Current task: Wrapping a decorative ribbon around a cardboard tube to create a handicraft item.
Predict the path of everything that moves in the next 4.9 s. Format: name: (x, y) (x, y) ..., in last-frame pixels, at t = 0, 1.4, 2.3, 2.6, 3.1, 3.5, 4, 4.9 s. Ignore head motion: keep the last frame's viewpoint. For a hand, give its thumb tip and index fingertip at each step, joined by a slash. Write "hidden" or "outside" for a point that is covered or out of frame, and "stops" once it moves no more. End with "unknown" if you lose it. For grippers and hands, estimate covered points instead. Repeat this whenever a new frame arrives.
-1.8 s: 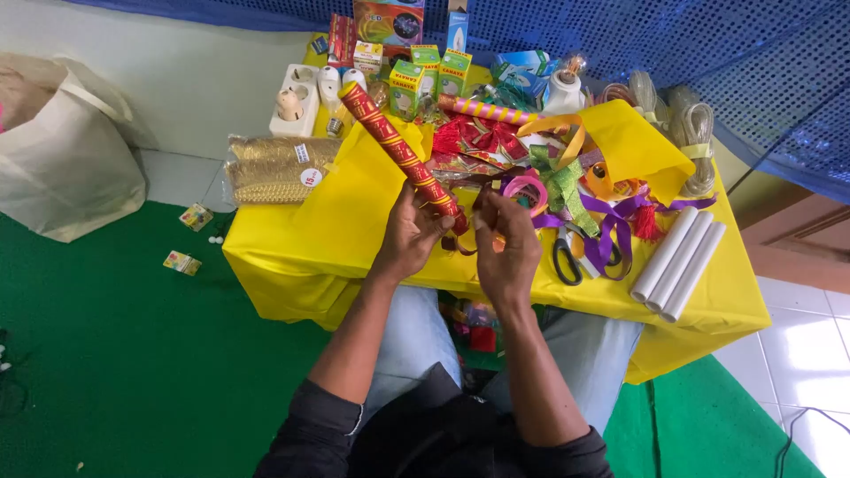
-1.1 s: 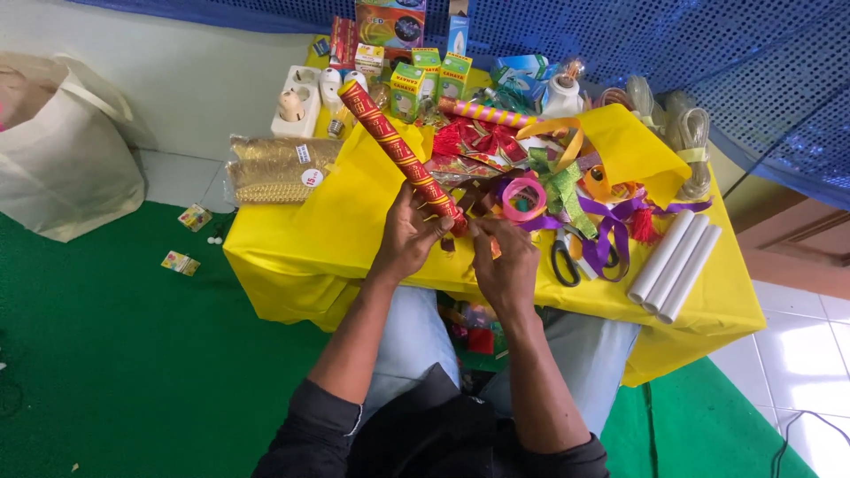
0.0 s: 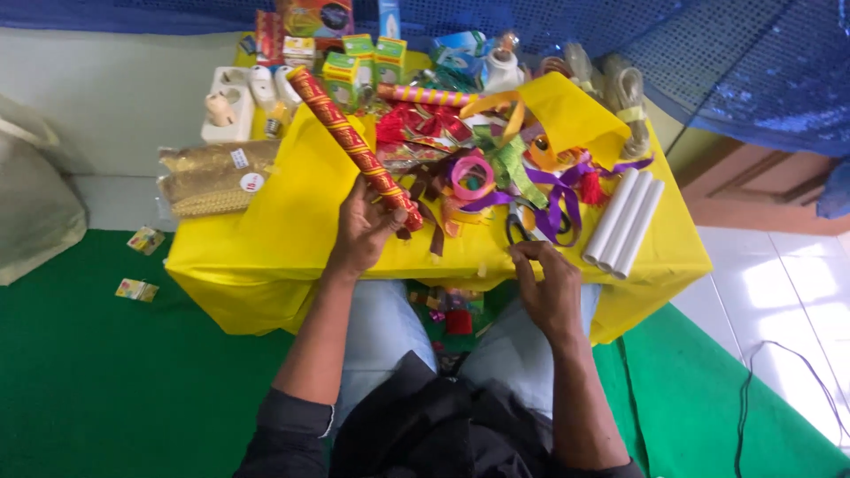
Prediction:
dark brown ribbon: (430, 197) (430, 197) (431, 198) (432, 195) (442, 186) (438, 176) (445, 171) (427, 182)
right hand: (517, 252)/(513, 249) (511, 279)/(501, 274) (449, 246)/(437, 244) (453, 237)/(442, 229) (458, 203)/(464, 198) (450, 160)/(452, 159) (480, 132)/(479, 138) (448, 177)/(457, 154)

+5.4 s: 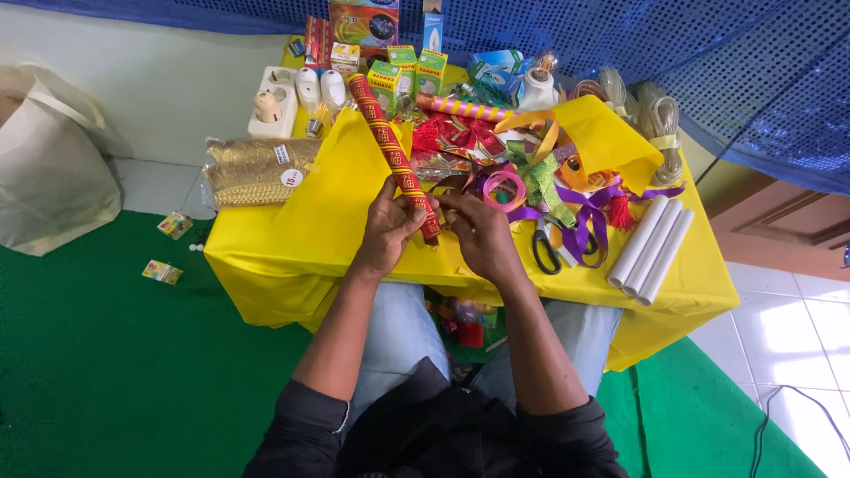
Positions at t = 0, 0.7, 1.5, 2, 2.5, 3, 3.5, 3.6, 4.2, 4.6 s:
red and gold wrapped tube: (394, 157) (397, 157) (379, 153) (366, 152) (369, 152) (395, 154) (409, 157) (409, 158) (414, 155) (421, 149)
dark brown ribbon: (454, 190) (451, 189) (447, 198) (455, 208) (459, 204) (467, 194) (457, 198) stops
left hand: (425, 215)/(413, 169) (421, 211)/(411, 167) (407, 200)/(396, 157) (399, 196)/(384, 155) (404, 198)/(388, 156) (422, 206)/(409, 166) (441, 223)/(427, 172) (442, 225)/(428, 174) (439, 223)/(424, 174) (430, 212)/(424, 169)
right hand: (449, 213)/(433, 194) (443, 212)/(438, 206) (436, 240)/(433, 238) (499, 212)/(490, 219) (500, 216)/(505, 204) (519, 203)/(522, 192) (458, 223)/(455, 206) (463, 219)/(454, 206) (458, 221)/(455, 211) (454, 223)/(452, 216)

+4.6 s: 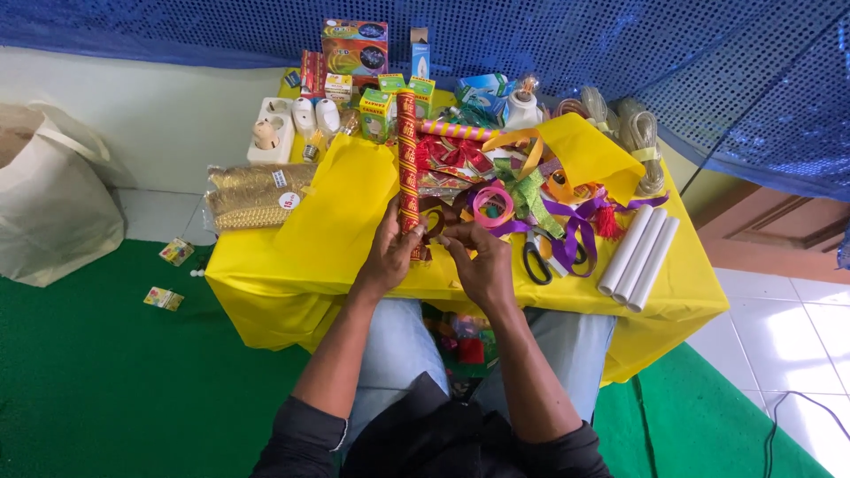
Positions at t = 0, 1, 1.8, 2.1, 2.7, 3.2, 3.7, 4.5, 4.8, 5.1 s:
right hand: (443, 239)/(442, 232) (448, 240)/(443, 239) (459, 235)/(451, 236) (459, 232)/(460, 230) (447, 238)/(442, 229) (457, 240)/(450, 237) (491, 260)/(489, 258) (446, 292)/(441, 283) stops

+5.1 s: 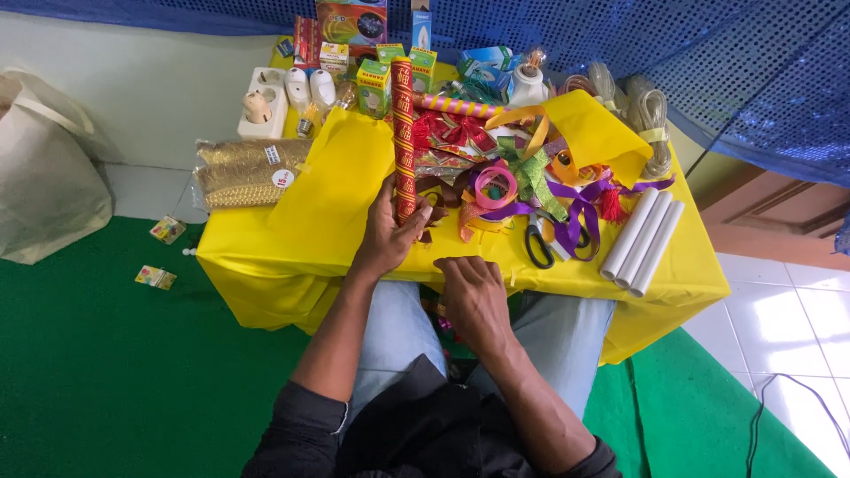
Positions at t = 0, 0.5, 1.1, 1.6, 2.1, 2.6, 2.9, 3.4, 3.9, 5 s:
red and gold wrapped tube: (404, 143) (404, 144) (404, 144) (405, 144) (405, 144) (404, 146) (402, 147) (402, 145) (392, 150) (386, 153)
left hand: (429, 211)/(410, 169) (427, 211)/(409, 170) (428, 213)/(410, 171) (428, 212)/(409, 169) (428, 211)/(411, 170) (428, 212)/(410, 170) (425, 214)/(409, 173) (427, 211)/(412, 172) (398, 205)/(403, 171) (403, 222)/(396, 174)
right hand: (449, 275)/(435, 264) (441, 281)/(426, 271) (450, 267)/(437, 257) (444, 274)/(432, 264) (441, 281)/(433, 268) (439, 292)/(432, 267) (453, 253)/(456, 237) (431, 214)/(435, 215) (441, 218)/(447, 208) (408, 234)/(412, 221)

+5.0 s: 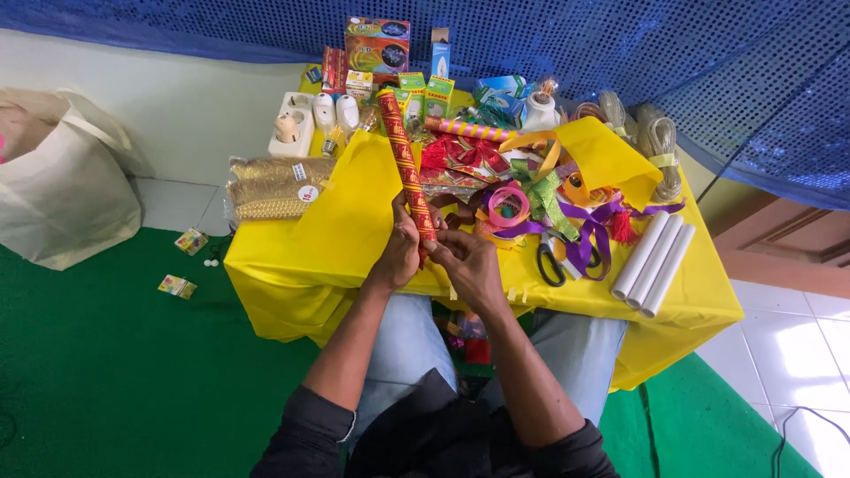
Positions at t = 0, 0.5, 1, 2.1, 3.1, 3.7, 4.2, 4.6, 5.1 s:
red and gold wrapped tube: (408, 170) (431, 170) (435, 171) (400, 172) (388, 175) (375, 193) (375, 194) (383, 191) (385, 205)
left hand: (423, 235)/(417, 190) (435, 231)/(439, 188) (443, 231)/(441, 186) (429, 223)/(415, 183) (440, 225)/(422, 191) (438, 223)/(418, 202) (441, 227)/(420, 206) (447, 231)/(431, 210) (452, 242)/(438, 222)
right hand: (426, 246)/(431, 234) (457, 238)/(449, 232) (456, 239)/(449, 238) (461, 237)/(466, 219) (465, 245)/(461, 235) (441, 251)/(437, 243) (436, 257)/(430, 253) (455, 243)/(448, 243) (459, 236)/(461, 233)

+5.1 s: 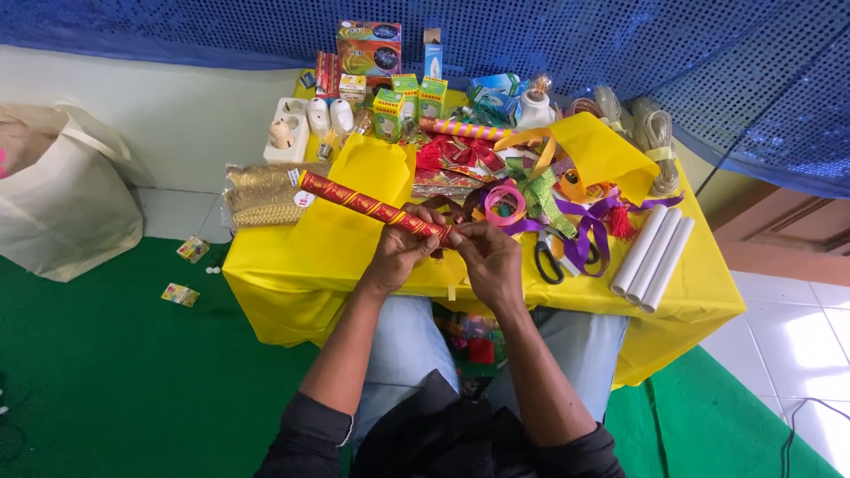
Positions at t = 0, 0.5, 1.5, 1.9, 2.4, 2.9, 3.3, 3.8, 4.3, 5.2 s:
red and gold wrapped tube: (377, 208) (378, 202) (387, 213) (383, 213) (397, 164) (391, 163) (372, 159) (359, 163) (356, 161) (386, 163)
left hand: (445, 243)/(431, 223) (438, 227)/(428, 213) (445, 246)/(439, 226) (444, 247)/(441, 218) (448, 243)/(446, 210) (429, 227)/(432, 205) (414, 217)/(413, 201) (404, 212)/(402, 197) (403, 212)/(401, 196) (421, 224)/(420, 205)
right hand: (452, 237)/(454, 234) (451, 241)/(453, 239) (465, 235)/(466, 239) (459, 238)/(468, 234) (445, 234)/(457, 226) (484, 240)/(487, 234) (458, 261)/(450, 248) (443, 259)/(440, 246) (433, 242)/(430, 240) (484, 215)/(500, 200)

